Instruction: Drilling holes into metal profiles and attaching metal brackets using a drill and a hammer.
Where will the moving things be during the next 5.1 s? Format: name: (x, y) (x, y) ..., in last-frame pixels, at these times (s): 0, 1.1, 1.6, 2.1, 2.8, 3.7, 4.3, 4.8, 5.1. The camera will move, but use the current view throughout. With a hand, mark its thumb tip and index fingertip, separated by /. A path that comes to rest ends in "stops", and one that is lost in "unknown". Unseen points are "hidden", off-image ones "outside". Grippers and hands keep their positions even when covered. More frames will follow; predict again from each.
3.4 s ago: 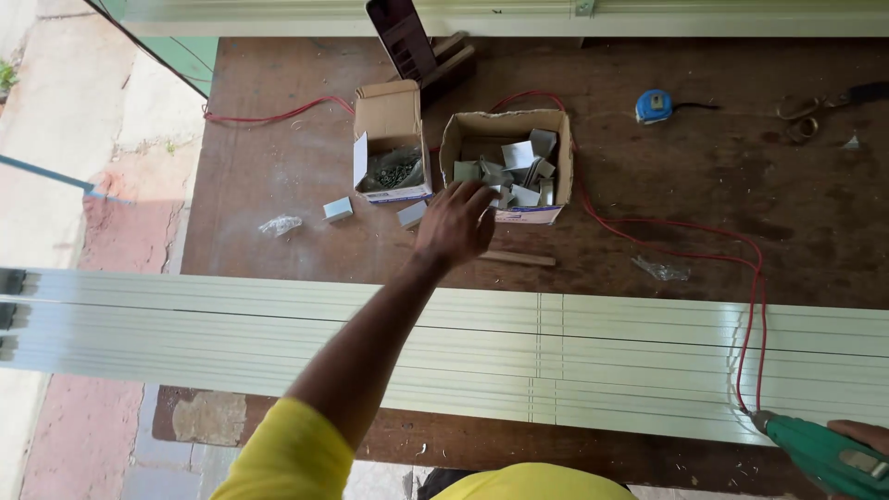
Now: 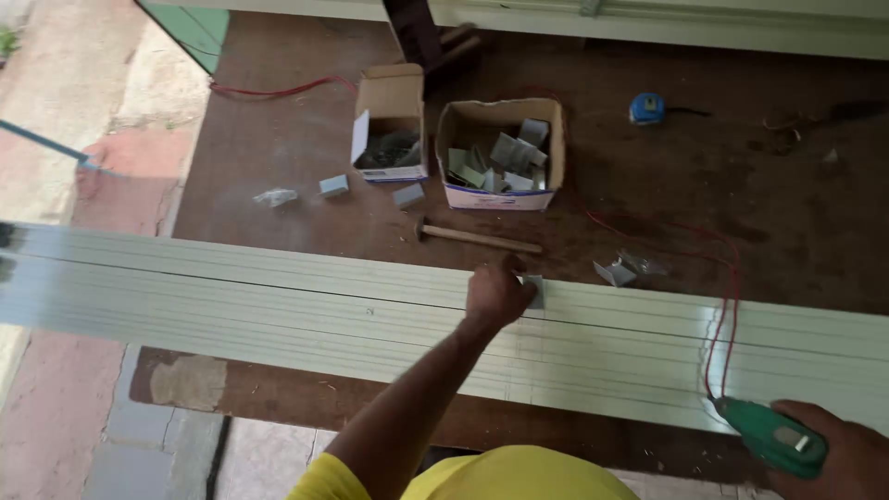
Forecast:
green electric drill: (772, 435) hidden (772, 471) (737, 483) outside outside (717, 499) (690, 483) (704, 469)
small metal angle bracket: (533, 292) (551, 306) stops
long cream metal profile: (438, 285) (438, 285) (438, 285) (438, 285) (438, 285) (438, 285) (438, 285) (444, 304) (443, 293)
long cream metal profile: (424, 325) (424, 325) (424, 325) (424, 325) (424, 325) (424, 325) (445, 339) (414, 344) (414, 344)
long cream metal profile: (479, 376) (479, 376) (479, 376) (479, 376) (479, 376) (437, 385) (455, 406) stops
small metal screw: hidden hidden hidden (546, 334) (560, 360) (616, 307) (609, 308) (599, 319) (615, 314)
left hand: (545, 291)/(537, 274) (405, 224)/(402, 211) (443, 249)/(440, 256) (533, 305)/(544, 319) (540, 330)/(554, 346) (497, 408)/(491, 389) (489, 361)/(489, 315) (531, 349)/(532, 285) (545, 339)/(549, 285)

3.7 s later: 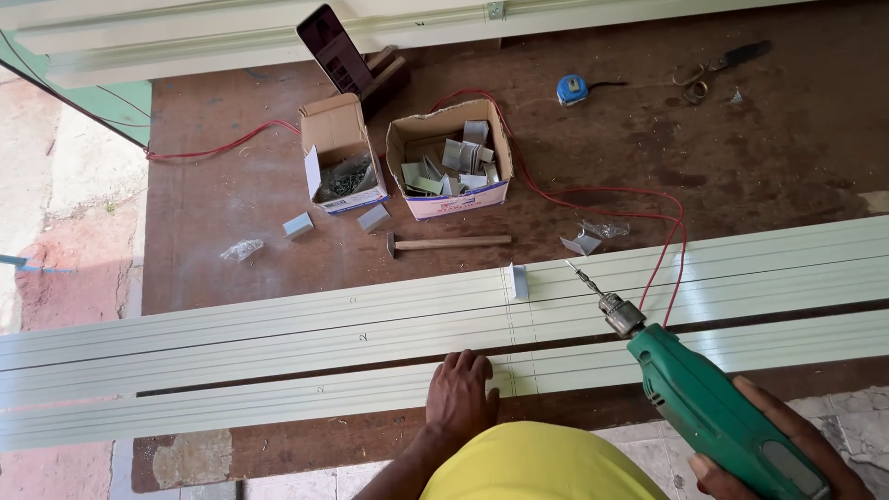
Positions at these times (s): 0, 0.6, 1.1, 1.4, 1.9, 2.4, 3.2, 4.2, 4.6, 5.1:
green electric drill: (711, 408) (703, 407) (687, 407) (698, 393) (707, 406) (693, 404) (694, 401) (677, 392) (595, 318) (561, 293)
long cream metal profile: (431, 296) (431, 296) (417, 310) (412, 301) (423, 304) stops
long cream metal profile: (431, 335) (422, 338) (389, 340) stops
long cream metal profile: (431, 386) (455, 395) stops
small metal screw: (572, 267) (566, 270) (568, 285) (582, 278) (571, 277) (563, 283) (564, 285) (556, 287) (529, 289) (522, 284)
left hand: (495, 394)/(485, 378) (476, 353)/(464, 310) (511, 329)/(494, 271) (521, 317)/(510, 265) (527, 321)/(515, 277) (521, 315)/(508, 272) (518, 314)/(507, 273) (518, 315)/(508, 276) (522, 323)/(511, 272) (518, 316)/(510, 272)
right hand: (701, 446)/(747, 383) (693, 443)/(730, 380) (737, 428)/(730, 389) (776, 434)/(765, 393) (703, 451)/(738, 384) (690, 444)/(722, 377) (693, 442)/(718, 375) (673, 434)/(703, 367) (596, 355)/(605, 284) (563, 329)/(564, 261)

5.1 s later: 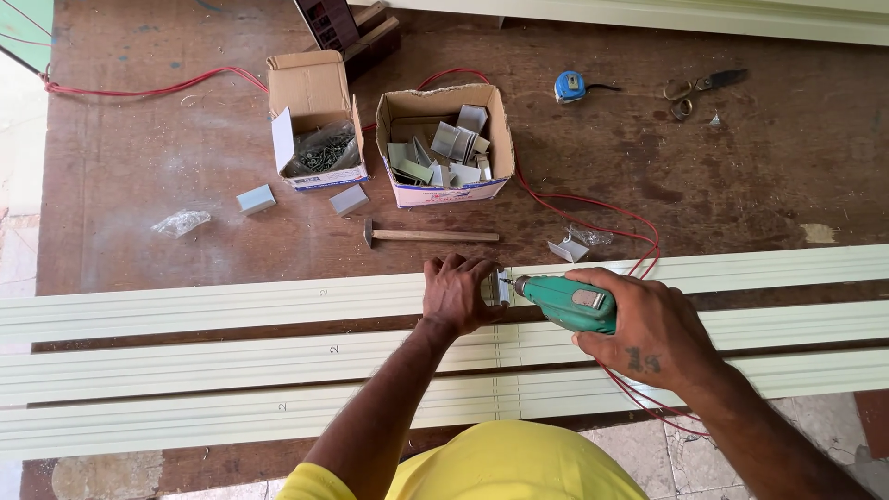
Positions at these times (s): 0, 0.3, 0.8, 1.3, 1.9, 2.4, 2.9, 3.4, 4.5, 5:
green electric drill: (569, 301) (549, 272) (536, 271) (528, 277) (532, 271) (531, 271) (577, 284) (626, 365) (602, 387) (591, 365)
left hand: (500, 313)/(494, 268) (504, 318)/(494, 269) (504, 321)/(492, 270) (501, 321)/(491, 270) (498, 318)/(492, 268) (500, 318)/(491, 267) (504, 316)/(490, 262) (504, 319)/(488, 263) (340, 177)/(338, 151) (317, 156)/(327, 147)
right hand: (572, 338)/(573, 268) (565, 307)/(546, 242) (566, 306)/(525, 258) (564, 303)/(518, 264) (562, 300)/(525, 258) (562, 302)/(527, 261) (601, 335)/(568, 272) (628, 411)/(634, 341) (623, 426)/(610, 366) (596, 387)/(600, 338)

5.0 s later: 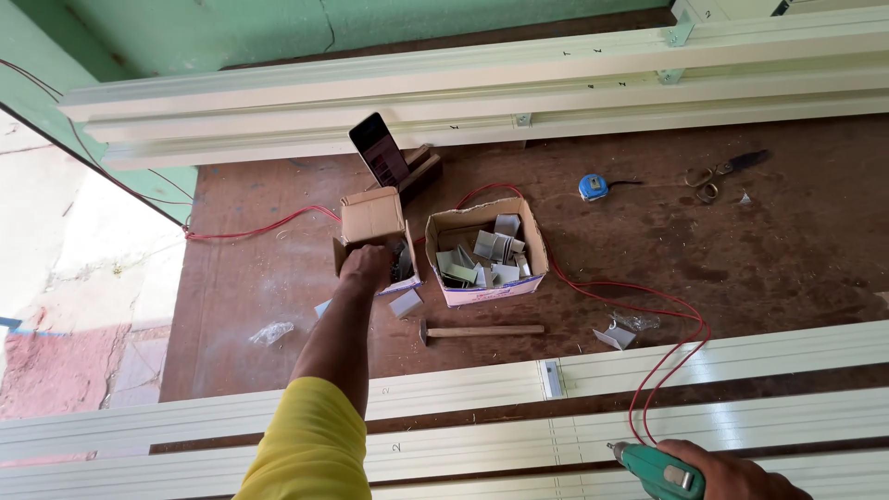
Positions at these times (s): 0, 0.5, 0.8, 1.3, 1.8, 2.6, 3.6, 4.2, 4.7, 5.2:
green electric drill: (661, 471) (661, 474) (665, 478) (666, 470) (669, 483) (686, 487) (631, 450) (586, 386) (578, 391) (581, 395)
small metal screw: hidden hidden hidden hidden hidden (546, 384) (560, 397) hidden hidden hidden
left hand: (381, 272)/(390, 263) (385, 275)/(386, 274) (396, 283)/(400, 282) (410, 321)/(409, 320) (482, 356)/(483, 361) (528, 369)/(538, 377) (580, 415)/(529, 354) (552, 413)/(538, 366) stops
right hand: (669, 497)/(667, 439) outside/(669, 453) outside/(669, 459) outside/(680, 454) outside/(676, 461) outside/(695, 454) (635, 489)/(637, 412) (621, 416)/(573, 370) (618, 412)/(564, 373) (622, 417)/(566, 375)

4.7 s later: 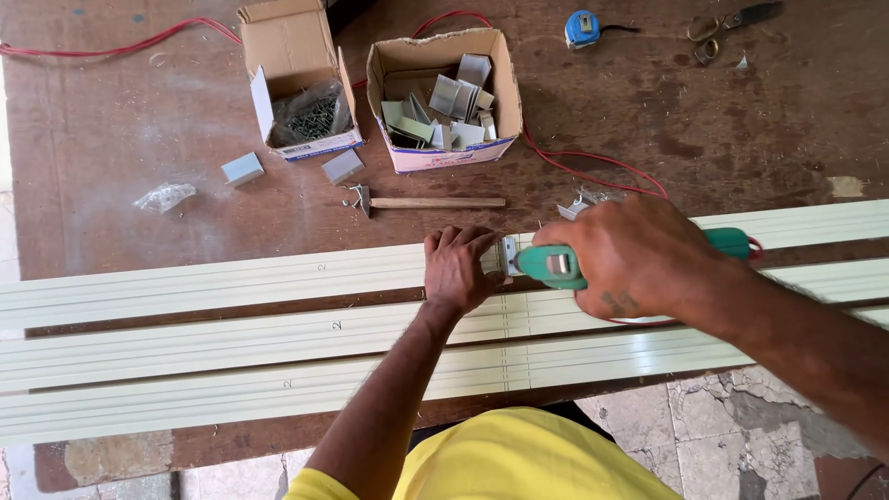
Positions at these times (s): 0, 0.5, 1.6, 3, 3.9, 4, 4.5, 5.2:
green electric drill: (554, 265) (556, 269) (547, 279) (631, 251) (659, 356) (665, 359) (674, 360) (614, 319)
small metal screw: hidden hidden hidden hidden (518, 247) (521, 247) (536, 245) (542, 263)
left hand: (508, 284)/(494, 236) (505, 281)/(494, 235) (504, 281)/(492, 235) (344, 190)/(342, 181) (505, 228)/(504, 228) (508, 229)/(507, 229) (523, 235)/(521, 228) (536, 283)/(491, 213)
right hand: (597, 288)/(539, 245) (600, 292)/(540, 247) (584, 297)/(535, 253) (643, 310)/(644, 226) (659, 400)/(681, 334) (660, 397)/(682, 329) (681, 407)/(689, 312) (609, 358)/(625, 286)

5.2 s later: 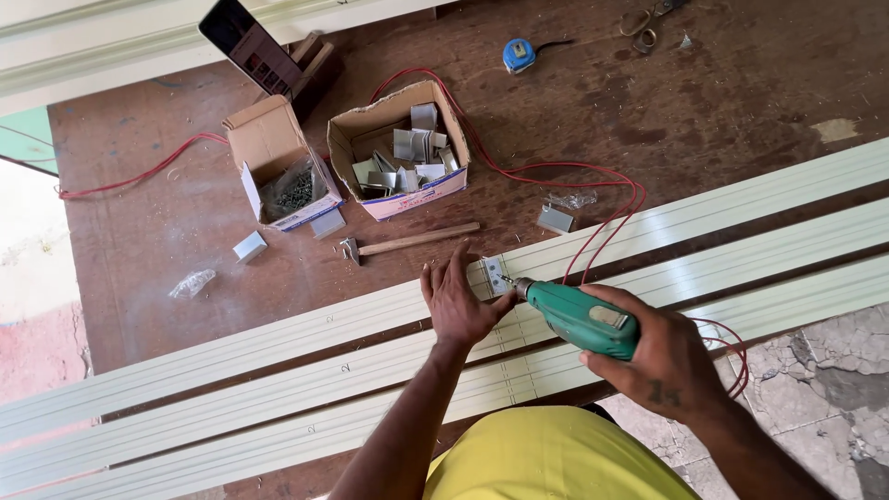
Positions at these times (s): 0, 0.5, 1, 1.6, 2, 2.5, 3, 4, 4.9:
green electric drill: (581, 318) (568, 306) (545, 275) (476, 227) (474, 230) (473, 233) (485, 227) (488, 240) (496, 263)
left hand: (521, 296)/(465, 239) (515, 289)/(463, 241) (512, 283)/(464, 239) (482, 224)/(494, 215) (478, 232)/(484, 226) (473, 236)/(489, 218) (484, 239)/(499, 203) (496, 249)/(495, 232) (450, 313)/(431, 262)
right hand: (582, 357)/(587, 284) (573, 345)/(573, 270) (553, 308)/(542, 237) (520, 259)/(509, 243) (515, 252)/(507, 235) (522, 263)/(515, 248) (524, 252)/(514, 230) (524, 265)/(515, 245) (529, 278)/(513, 260)

